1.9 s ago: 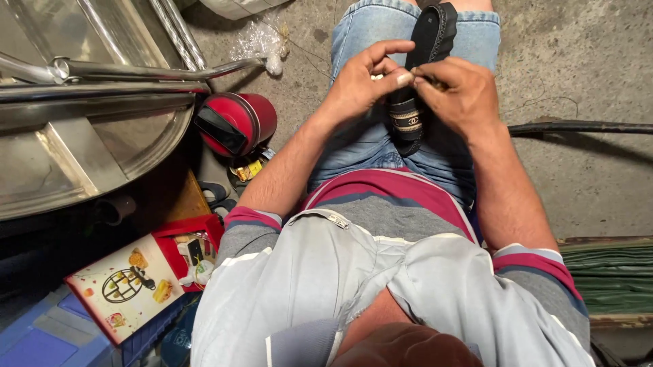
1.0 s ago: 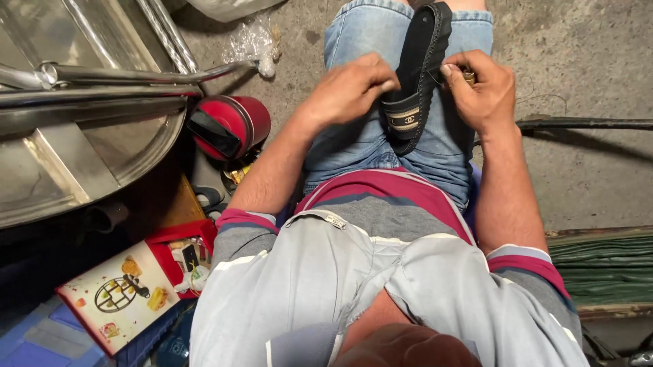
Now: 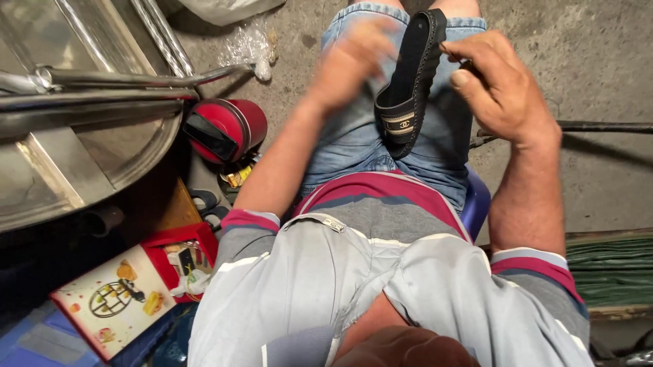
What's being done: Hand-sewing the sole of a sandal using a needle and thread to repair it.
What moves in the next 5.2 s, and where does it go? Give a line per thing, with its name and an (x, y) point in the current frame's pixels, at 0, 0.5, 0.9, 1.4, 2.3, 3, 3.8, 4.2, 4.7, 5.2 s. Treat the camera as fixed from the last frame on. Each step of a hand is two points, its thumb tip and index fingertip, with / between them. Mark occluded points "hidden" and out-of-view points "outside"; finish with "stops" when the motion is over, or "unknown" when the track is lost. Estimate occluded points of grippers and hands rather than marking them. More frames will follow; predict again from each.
brass-handled sewing awl: (464, 63) (445, 74) (442, 74) (433, 70) (469, 72) (468, 73) (467, 71) (467, 71) (469, 76) (451, 75)
thin black thread: (400, 64) (413, 65) (417, 75) (410, 78) (449, 66) (445, 69) (456, 63) (437, 69) (435, 71) (405, 65)
left hand: (371, 49)/(379, 50) (394, 72)/(416, 64) (422, 76)/(417, 73) (401, 84)/(400, 83) (405, 67)/(440, 47) (399, 86)/(419, 34) (371, 54)/(369, 31) (395, 89)/(407, 99) (406, 77)/(423, 53) outside
right hand: (452, 74)/(442, 50) (453, 81)/(431, 64) (449, 81)/(432, 61) (439, 76)/(429, 65) (446, 80)/(450, 66) (455, 72)/(451, 84) unknown

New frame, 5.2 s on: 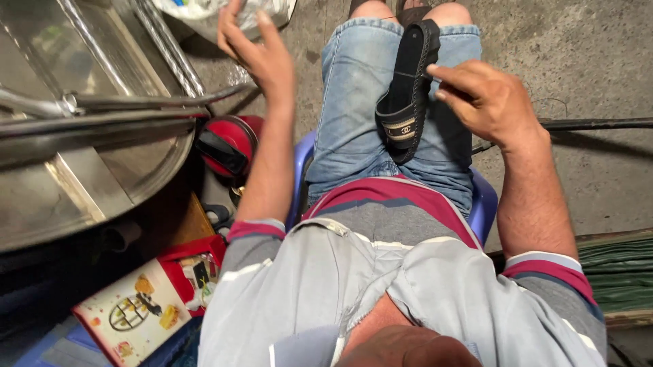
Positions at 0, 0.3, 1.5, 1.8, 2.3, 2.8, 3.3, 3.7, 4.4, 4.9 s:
brass-handled sewing awl: (445, 81) (436, 74) (428, 73) (425, 74) (477, 78) (467, 71) (450, 60) (456, 65) (464, 72) (457, 65)
thin black thread: (402, 73) (415, 72) (403, 82) (411, 70) (449, 69) (438, 66) (420, 63) (438, 78) (434, 68) (430, 70)
left hand: (270, 12)/(254, 2) (415, 83)/(414, 68) (394, 85)/(394, 86) (408, 69)/(413, 57) (395, 73)/(438, 52) (402, 91)/(423, 50) (399, 58)/(401, 56) (394, 68)/(396, 81) (404, 80)/(414, 50) (419, 81)/(424, 57)
right hand: (441, 89)/(433, 66) (447, 79)/(431, 65) (433, 78)/(425, 67) (431, 79)/(425, 68) (462, 81)/(459, 60) (446, 68)/(448, 80) (444, 54)/(450, 59) (592, 27)/(608, 12) (445, 69)/(440, 66) (444, 72)/(449, 68)

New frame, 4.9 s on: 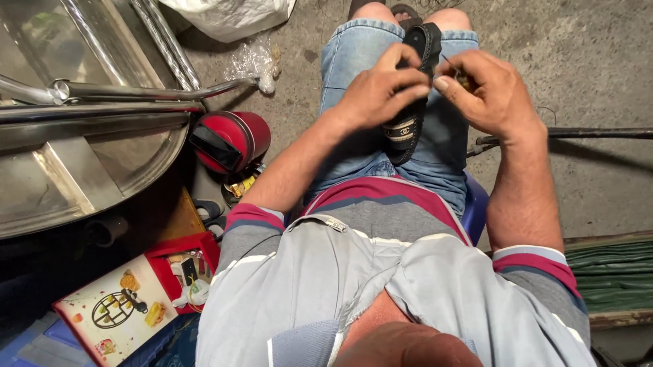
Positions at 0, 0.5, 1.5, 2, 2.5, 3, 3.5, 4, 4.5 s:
brass-handled sewing awl: (458, 74) (440, 80) (429, 75) (430, 76) (493, 79) (463, 84) (435, 82) (451, 79) (466, 77)
thin black thread: (432, 77) (412, 75) (414, 80) (411, 71) (450, 73) (439, 80) (406, 75) (443, 83) (440, 74)
left hand: (420, 88)/(426, 65) (401, 63)/(406, 53) (409, 88)/(408, 84) (404, 72)/(411, 50) (395, 72)/(428, 58) (400, 87)/(411, 58) (397, 66)/(407, 54) (383, 85)/(394, 78) (360, 76)/(379, 82)
right hand: (445, 81)/(450, 77) (455, 85)/(433, 68) (437, 84)/(430, 71) (437, 85)/(429, 72) (462, 88)/(470, 56) (440, 84)/(445, 87) (422, 72)/(421, 71) (562, 58)/(571, 36) (442, 78)/(443, 80)

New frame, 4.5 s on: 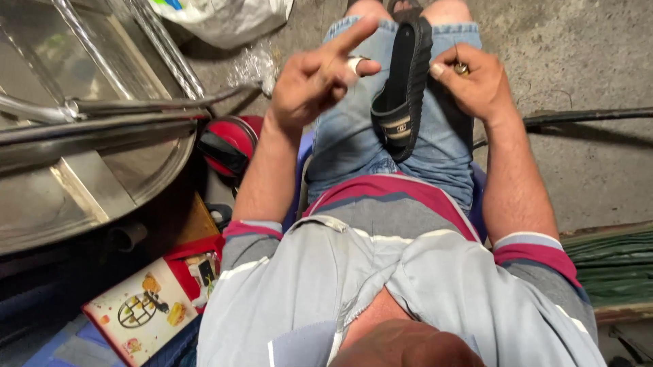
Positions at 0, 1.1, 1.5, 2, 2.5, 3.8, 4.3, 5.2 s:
black slide sandal: (403, 90) (403, 90) (406, 89) (407, 90) (403, 91) (411, 92) (414, 101) (413, 100)
brass-handled sewing awl: (460, 67) (430, 69) (433, 65) (424, 61) (429, 65) (470, 69) (465, 82) (428, 88)
thin black thread: (428, 67) (390, 65) (412, 69) (413, 69) (411, 59) (440, 61) (438, 74) (406, 86)
left hand: (342, 78)/(363, 82) (337, 65)/(351, 34) (409, 74)/(409, 68) (412, 74)/(413, 69) (402, 65)/(409, 59) (419, 97)/(408, 60) (421, 109)/(413, 71) (406, 93)/(408, 48)
right hand: (435, 71)/(437, 72) (443, 77)/(424, 60) (444, 73)/(427, 56) (428, 65)/(423, 58) (430, 71)/(423, 60) (451, 64)/(454, 63) (444, 79)/(445, 74) (422, 87)/(415, 76)

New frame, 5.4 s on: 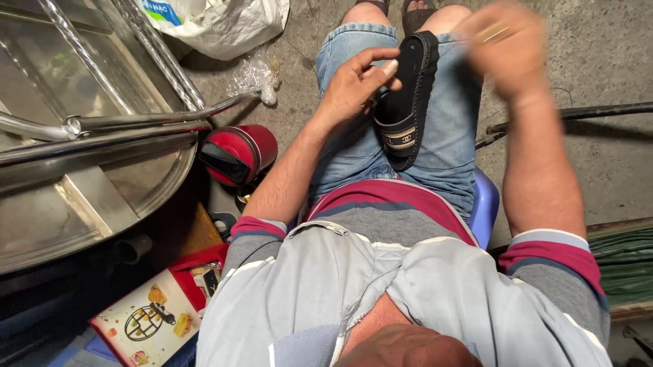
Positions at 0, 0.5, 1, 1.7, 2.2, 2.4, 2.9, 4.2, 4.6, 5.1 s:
brass-handled sewing awl: (492, 35) (507, 70) (460, 79) (459, 81) (491, 49) (452, 75) (441, 73) (432, 74) (428, 70) (467, 68)
thin black thread: (433, 59) (442, 69) (426, 75) (408, 73) (387, 67) (370, 69) (415, 72) (420, 67) (416, 64) (439, 63)
left hand: (392, 68)/(400, 53) (395, 87)/(406, 83) (400, 82)/(407, 59) (290, 16)/(299, 15) (278, 20)/(281, 24) (238, 55)/(193, 30) (418, 81)/(414, 70) (412, 71)/(418, 65) (403, 80)/(420, 55) (415, 83)/(427, 49)
right hand: (481, 35)/(476, 39) (492, 51)/(501, 29) (435, 76)/(436, 75) (448, 82)/(444, 69) (486, 54)/(468, 39) (459, 81)/(441, 60) (453, 78)/(432, 62) (434, 79)/(424, 69) (433, 81)/(425, 63) (442, 67)/(443, 66)

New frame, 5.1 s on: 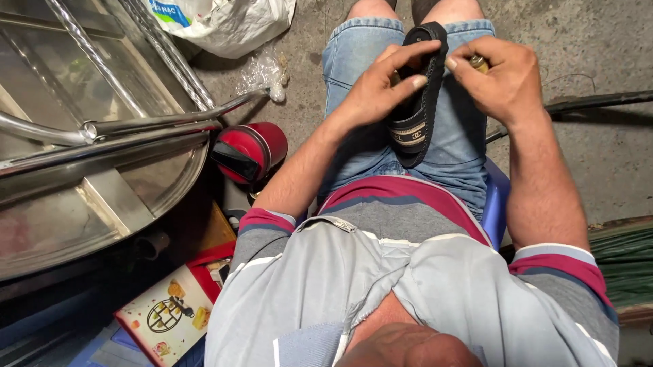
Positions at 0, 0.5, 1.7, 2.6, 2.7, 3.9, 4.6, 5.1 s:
brass-handled sewing awl: (476, 63) (492, 59) hidden (477, 60) (471, 66) (531, 58) (437, 85) (452, 83)
thin black thread: (447, 59) (451, 57) (446, 67) (437, 62) (434, 66) (379, 80) (420, 88) (440, 84)
left hand: (422, 81)/(434, 46) (423, 92)/(411, 30) (399, 77)/(410, 71) (415, 69)/(425, 55) (409, 70)/(421, 56) (245, 55)/(246, 51) (419, 94)/(416, 89) (438, 89)/(435, 86)
right hand: (451, 63)/(451, 62) (464, 54)/(471, 43) (619, 8)/outside (446, 65)/(450, 67) (443, 67)/(448, 68) (527, 73)/(521, 48) (454, 99)/(435, 80) (460, 91)/(449, 76)

